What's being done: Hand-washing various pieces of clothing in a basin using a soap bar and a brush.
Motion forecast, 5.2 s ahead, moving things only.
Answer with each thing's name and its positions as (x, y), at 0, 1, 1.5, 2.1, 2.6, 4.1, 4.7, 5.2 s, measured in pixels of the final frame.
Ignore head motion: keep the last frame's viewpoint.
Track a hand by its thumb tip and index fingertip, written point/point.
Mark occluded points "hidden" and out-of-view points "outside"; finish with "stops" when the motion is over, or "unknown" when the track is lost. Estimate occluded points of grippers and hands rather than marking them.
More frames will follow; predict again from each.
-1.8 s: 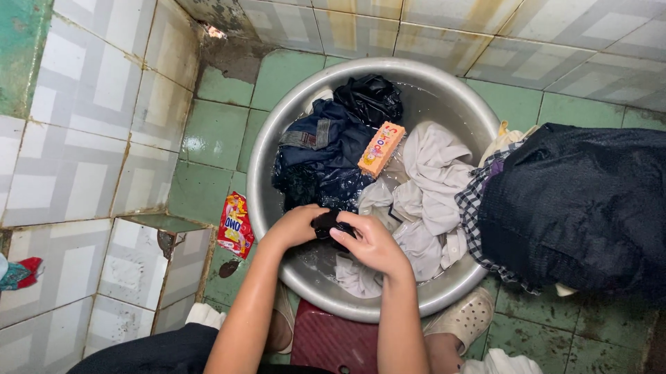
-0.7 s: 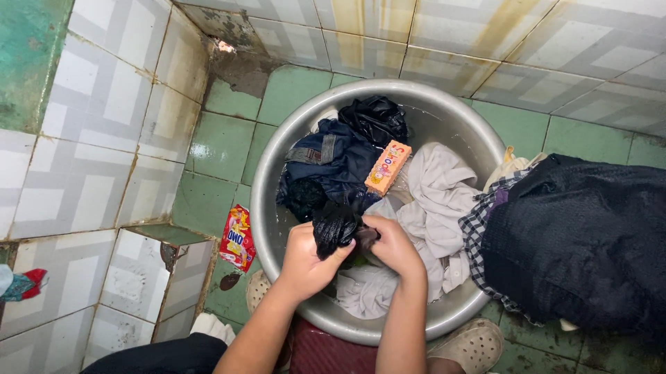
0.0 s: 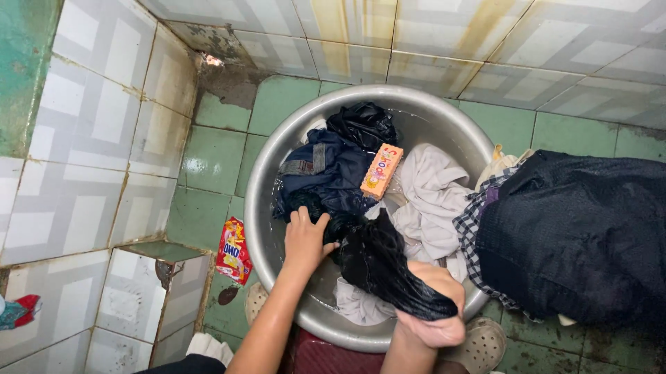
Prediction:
black garment: (383, 265) (405, 276) (383, 243) (405, 234) stops
light green shorts: hidden hidden (340, 245) (342, 242) (326, 298) (369, 269) (384, 229) (396, 233)
left hand: (333, 250)/(328, 215) (341, 237)/(336, 215) (340, 248)/(329, 247) (328, 267)/(325, 269) (235, 340)/(282, 279) (370, 256)/(361, 220) (392, 251)/(393, 219) (391, 205)/(382, 173)
right hand: (423, 322)/(414, 315) (454, 309)/(469, 280) (383, 244)/(397, 234) (366, 254)/(350, 211) (368, 297)/(358, 248) (368, 258)/(380, 244) (394, 213)/(410, 189) (404, 221)/(427, 230)

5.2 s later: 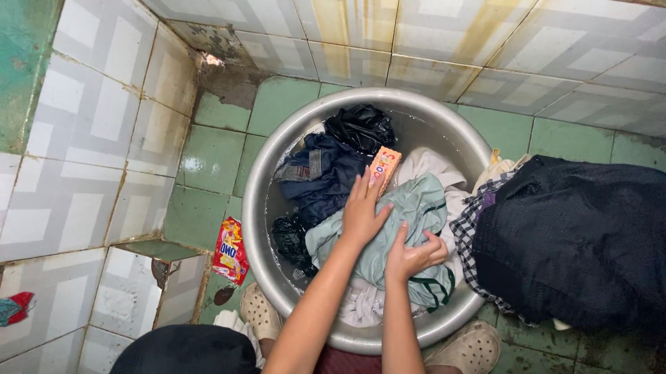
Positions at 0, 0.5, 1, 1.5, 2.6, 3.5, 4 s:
light green shorts: (395, 234) (395, 235) (365, 232) (388, 247) (389, 247) (376, 248) (392, 249)
orange scrub brush: (383, 168) (379, 180) (406, 241) (347, 206) (344, 226) (315, 217) (308, 209)
left hand: (391, 206)/(382, 174) (385, 197)/(367, 176) (406, 262)/(391, 235) (363, 217)/(339, 187) (363, 234)/(348, 210) (328, 224)/(318, 203) (320, 215)/(305, 194)
right hand: (403, 222)/(426, 232) (454, 242)/(449, 238) (439, 218)/(412, 214) (455, 219)/(441, 217) (471, 226)/(452, 222) (464, 234)/(446, 238) (492, 234)/(476, 237)

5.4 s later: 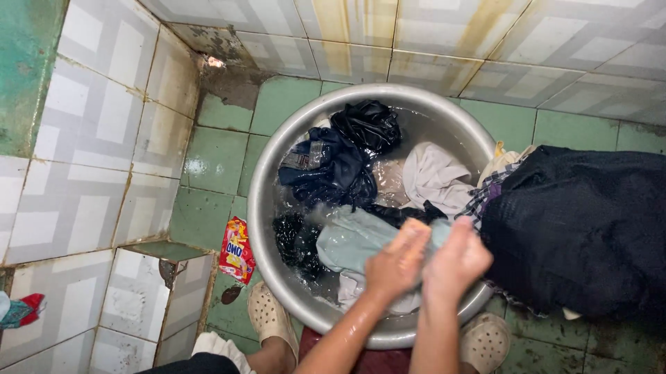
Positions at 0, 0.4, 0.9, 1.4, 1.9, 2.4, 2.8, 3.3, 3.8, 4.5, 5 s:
light green shorts: (364, 239) (380, 239) (415, 241) (399, 230) (399, 233) (393, 237) (350, 242) (347, 267) (380, 221) (370, 226) (394, 231)
orange scrub brush: (410, 240) (403, 238) (341, 204) (310, 197) stops
left hand: (373, 229)/(367, 205) (380, 242)/(383, 218) (353, 214)/(337, 184) (378, 267)/(383, 233) (323, 233)/(316, 221) (386, 319)/(369, 250) (287, 230)/(289, 228) (258, 278)/(266, 261) (328, 201)/(297, 163) (296, 204)/(292, 204) (319, 201)/(316, 195)
right hand: (487, 220)/(469, 244) (483, 216)/(470, 244) (520, 228)/(493, 236) (398, 247)/(391, 226) (439, 208)/(480, 193) (395, 237)/(400, 228) (405, 230)/(418, 219) (434, 290)/(434, 270) (440, 197)/(463, 169) (413, 224)/(424, 219) (444, 209)/(442, 200)

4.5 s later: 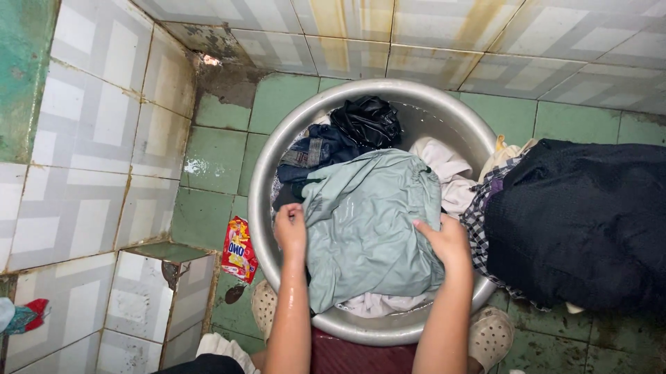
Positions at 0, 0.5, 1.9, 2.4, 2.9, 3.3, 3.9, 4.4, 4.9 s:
light green shorts: (373, 226) (396, 231) (366, 220) (349, 234) (393, 236) (388, 235) (391, 229) (409, 237) (414, 213)
orange scrub brush: (310, 201) (310, 201) (400, 232) (394, 225) (372, 218) (378, 221) (370, 208) (346, 212) (376, 211)
left hand: (297, 206)/(293, 206) (321, 203)/(318, 197) (407, 236)/(386, 199) (404, 240)/(402, 213) (383, 227)/(387, 206) (387, 230)/(393, 210) (375, 213)/(373, 190) (354, 218)/(357, 198) (352, 214)/(344, 191)
right hand: (415, 224)/(426, 218) (446, 208)/(445, 199) (428, 206)/(420, 201) (425, 206)/(414, 213) (469, 211)/(452, 215) (456, 207)/(443, 217) (464, 216)/(457, 231) (475, 218)/(472, 220) (469, 214)/(471, 221)

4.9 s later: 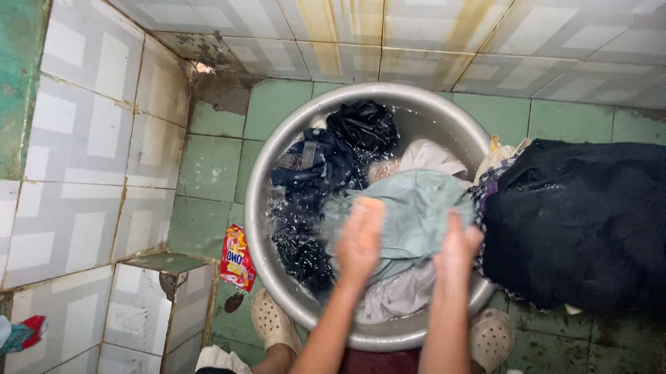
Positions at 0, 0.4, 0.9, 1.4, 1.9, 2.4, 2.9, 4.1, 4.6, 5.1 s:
light green shorts: (408, 218) (449, 235) (402, 228) (372, 253) (367, 292) (376, 220) (380, 227) (359, 222) (350, 226) (346, 223)
orange scrub brush: (367, 218) (329, 231) (322, 231) (322, 231) (322, 231) (322, 237) (322, 240) (397, 226) (387, 208) (391, 221)
left hand: (347, 221)/(338, 199) (331, 228)/(324, 207) (353, 243)/(320, 194) (351, 260)/(344, 257) (274, 293)/(282, 272) (322, 220)/(315, 208) (327, 250)/(331, 214) (398, 237)/(381, 208) (393, 228)/(391, 195) (398, 232)/(389, 204)
right hand: (461, 217)/(464, 225) (538, 226)/(539, 225) (405, 233)/(403, 225) (388, 277)/(396, 259) (471, 318)/(447, 304) (417, 213)/(449, 203) (431, 204)/(439, 208) (426, 204)/(415, 208) (442, 216)/(425, 225) (425, 206)/(412, 221)

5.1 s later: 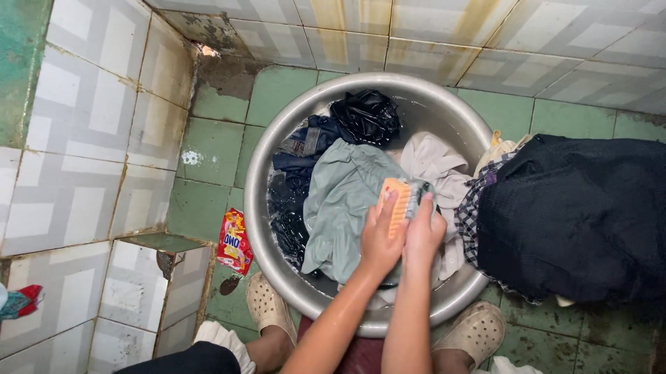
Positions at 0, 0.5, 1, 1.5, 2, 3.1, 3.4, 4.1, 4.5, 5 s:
light green shorts: (349, 208) (351, 204) (350, 206) (351, 210) (351, 208) (388, 212) (364, 209) (388, 215) (385, 214) (381, 217)
orange scrub brush: (394, 207) (401, 210) (402, 213) (408, 219) (400, 218) (322, 195) (378, 207) (305, 186) (331, 191) (338, 196)
left hand: (401, 219)/(393, 190) (404, 221)/(389, 189) (410, 228)/(398, 199) (415, 236)/(413, 208) (404, 226)/(400, 206) (333, 200)/(332, 178) (388, 220)/(392, 199) (321, 188)/(308, 171) (340, 196)/(329, 179) (348, 202)/(332, 182)
right hand: (428, 194)/(415, 209) (450, 204)/(437, 222) (437, 192)/(423, 197) (446, 186)/(429, 195) (437, 203)/(421, 215) (508, 217)/(485, 208) (458, 212)/(444, 218) (505, 219)/(486, 212) (487, 207)/(465, 202) (465, 227)/(458, 240)

